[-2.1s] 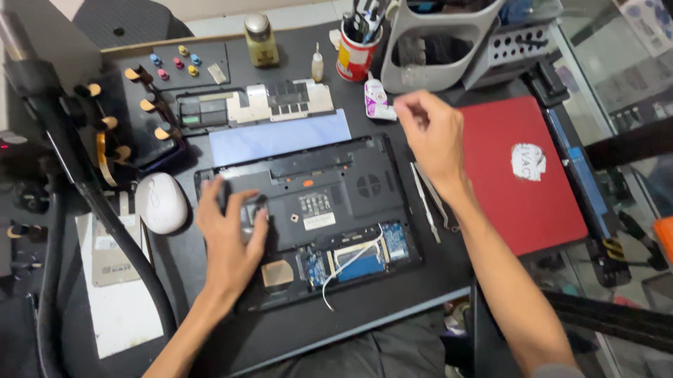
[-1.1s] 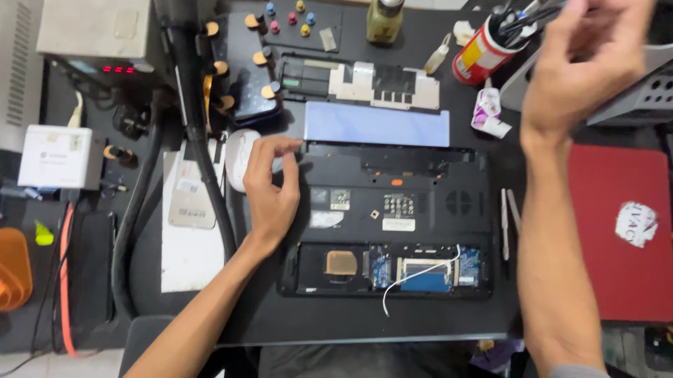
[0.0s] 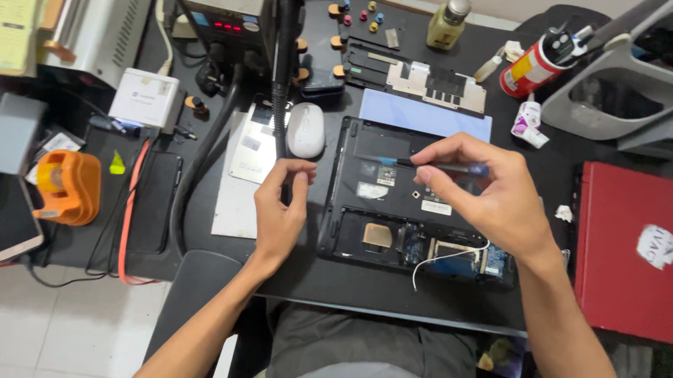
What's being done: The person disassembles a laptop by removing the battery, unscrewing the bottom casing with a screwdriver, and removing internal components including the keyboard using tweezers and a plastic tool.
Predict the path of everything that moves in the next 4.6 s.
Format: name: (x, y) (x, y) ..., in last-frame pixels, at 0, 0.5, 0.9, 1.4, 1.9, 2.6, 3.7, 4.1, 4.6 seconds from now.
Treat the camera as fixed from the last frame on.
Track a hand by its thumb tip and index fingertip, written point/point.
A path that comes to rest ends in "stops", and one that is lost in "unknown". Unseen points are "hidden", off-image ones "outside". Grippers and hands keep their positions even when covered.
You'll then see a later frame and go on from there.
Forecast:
black Acer laptop: (423, 203) (423, 203) (426, 204) (428, 205) (445, 216) (457, 217) (457, 215) (457, 216) (461, 211)
dark blue-handled screwdriver: (421, 164) (426, 171) (509, 178) (534, 200) (566, 209) (578, 212) (402, 120) (398, 118) (405, 105)
silver optical drive: hidden hidden hidden (344, 160) (363, 175) (351, 177) (350, 177) (348, 177) (338, 166)
left hand: (304, 174)/(313, 169) (341, 182)/(338, 157) (336, 175)/(334, 153) (345, 175)/(334, 148) (363, 188)/(355, 157) (337, 181)/(335, 137) (348, 222)/(379, 160) (343, 223)/(377, 158) (317, 212)/(359, 143)
right hand: (424, 175)/(421, 161) (423, 175)/(429, 147) (499, 189)/(499, 175) (533, 207)/(540, 201) (565, 215)/(569, 213) (577, 215)/(583, 212) (366, 128)/(382, 127) (370, 128)/(383, 127) (381, 118)/(389, 116)

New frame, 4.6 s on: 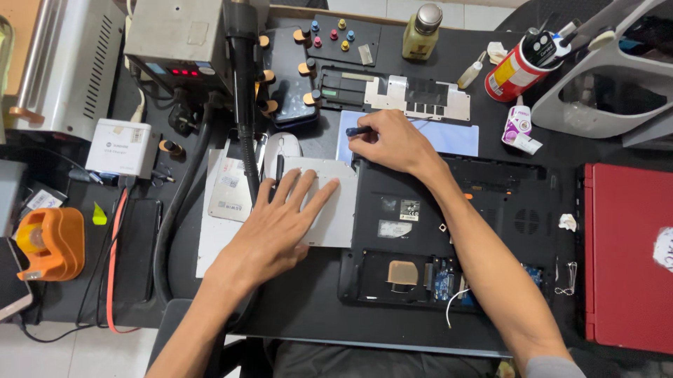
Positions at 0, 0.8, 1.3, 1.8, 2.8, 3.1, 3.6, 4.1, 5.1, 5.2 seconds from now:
dark blue-handled screwdriver: (379, 127) (372, 136) (397, 132) (400, 138) stops
silver optical drive: (313, 204) (304, 197) (312, 201) (338, 210) (463, 233) (433, 236) (299, 228) (210, 244) (209, 236) (210, 235)
left hand: (299, 253)/(331, 179) (284, 255)/(322, 170) (294, 258)/(331, 176) (323, 264)/(360, 185) (452, 291)/(476, 205) (405, 253)/(400, 199) (267, 243)/(267, 193) (166, 203)/(157, 192) (199, 211)/(172, 207) (201, 210)/(171, 205)
right hand: (354, 145)/(363, 141) (347, 154)/(357, 148) (350, 139)/(365, 128) (430, 139)/(427, 121) (456, 293)/(507, 216) (431, 298)/(470, 216) (304, 295)/(302, 193) (222, 260)/(215, 244) (180, 294)/(207, 230) (181, 297)/(207, 232)

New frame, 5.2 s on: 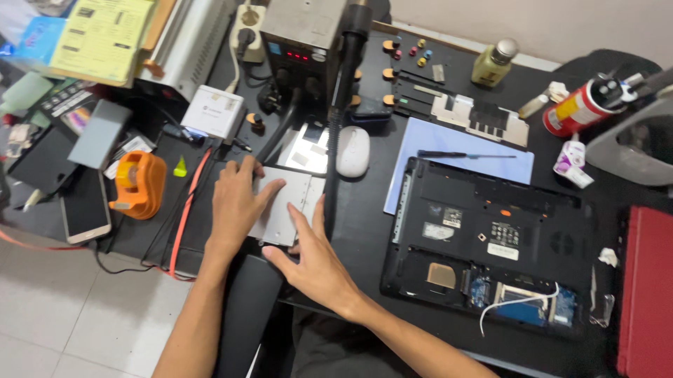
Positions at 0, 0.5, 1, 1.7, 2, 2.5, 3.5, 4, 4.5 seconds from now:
dark blue-handled screwdriver: (466, 155) (466, 155) (466, 155) (466, 155) (466, 155) (468, 155) outside (659, 83) (659, 83)
silver optical drive: (286, 207) (283, 205) (286, 208) (300, 210) stops
left hand: (283, 183)/(259, 173) (282, 180)/(259, 167) (267, 167)/(263, 161) (528, 206)/(531, 194) (533, 200)/(524, 190) (483, 157)/(490, 154) outside (646, 103)/(637, 92) (589, 211)/(562, 204)
right hand: (267, 249)/(292, 202) (329, 273)/(320, 247) (456, 305)/(437, 285) (496, 360)/(465, 332) (477, 364)/(457, 328) (494, 356)/(462, 328) (467, 351)/(444, 328) (467, 348)/(444, 327) (505, 362)/(471, 336)

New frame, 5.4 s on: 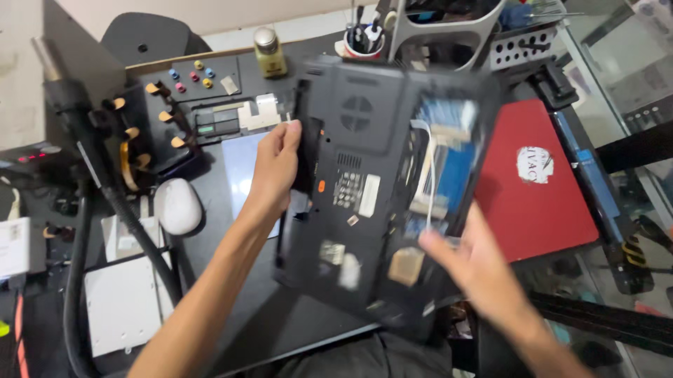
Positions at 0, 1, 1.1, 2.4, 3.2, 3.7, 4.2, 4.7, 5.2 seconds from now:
black Acer laptop: (381, 194) (289, 256) (280, 259) (299, 225) (316, 154) (299, 166) (301, 168) (297, 147) (292, 165)
left hand: (296, 125)/(309, 140) (182, 243)/(210, 234) (177, 244)/(204, 234) (198, 233)/(220, 217) (262, 203)/(285, 199) (242, 234)/(259, 219) (270, 198)/(259, 174) (281, 154)/(268, 121) (291, 181)/(276, 156)
right hand: (423, 240)/(429, 192) (378, 223)/(380, 233) (376, 236)/(380, 241) (369, 229)/(355, 215) (324, 160)/(323, 109) (307, 178)/(307, 133) (304, 181)/(303, 141) (301, 163)/(288, 115) (319, 105)/(322, 95)

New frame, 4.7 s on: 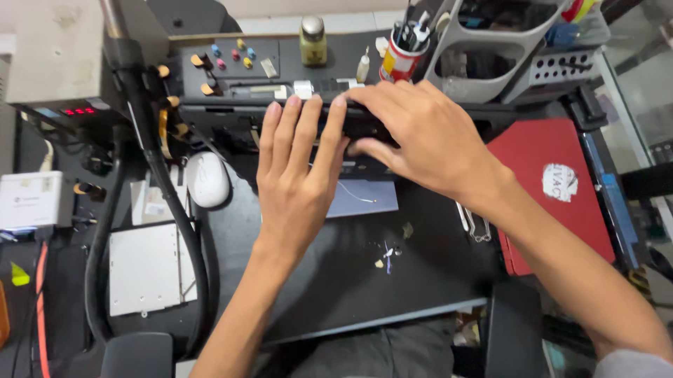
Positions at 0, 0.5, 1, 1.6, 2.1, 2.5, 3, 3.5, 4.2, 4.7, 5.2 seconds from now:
black Acer laptop: (342, 136) (332, 153) (337, 186) (336, 215) (336, 228) (339, 225) (339, 219) stops
left hand: (338, 138)/(336, 103) (347, 165)/(338, 139) (338, 298)/(342, 280) (336, 318)/(339, 304) (343, 314)/(339, 269) (339, 285)/(332, 245) (343, 269)/(339, 231) (365, 250)/(362, 215) (357, 252)/(348, 228) (356, 252)/(347, 225) (339, 236)/(340, 213)
right hand: (358, 150)/(354, 101) (380, 96)/(382, 88) (372, 84)/(380, 74) (369, 135)/(377, 128) (378, 192)/(381, 167) (449, 164)/(459, 139) (498, 193)/(493, 184) (493, 79)/(492, 81) (437, 11)/(429, 8) outside unknown

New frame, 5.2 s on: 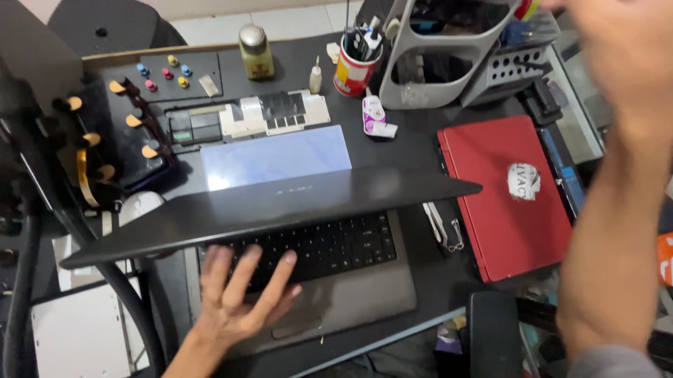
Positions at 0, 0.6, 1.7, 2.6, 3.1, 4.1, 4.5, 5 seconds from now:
black Acer laptop: (297, 242) (290, 248) (289, 226) stops
thin black pry tool: hidden hidden hidden (396, 200) (389, 200) (351, 183) (299, 191) (234, 198)
left hand: (297, 280)/(294, 259) (297, 241)/(313, 222) (333, 215)/(327, 178) (329, 222)/(315, 215) (330, 221)/(316, 214) (281, 264)/(264, 231) (272, 261)/(251, 228) (235, 277)/(209, 258)

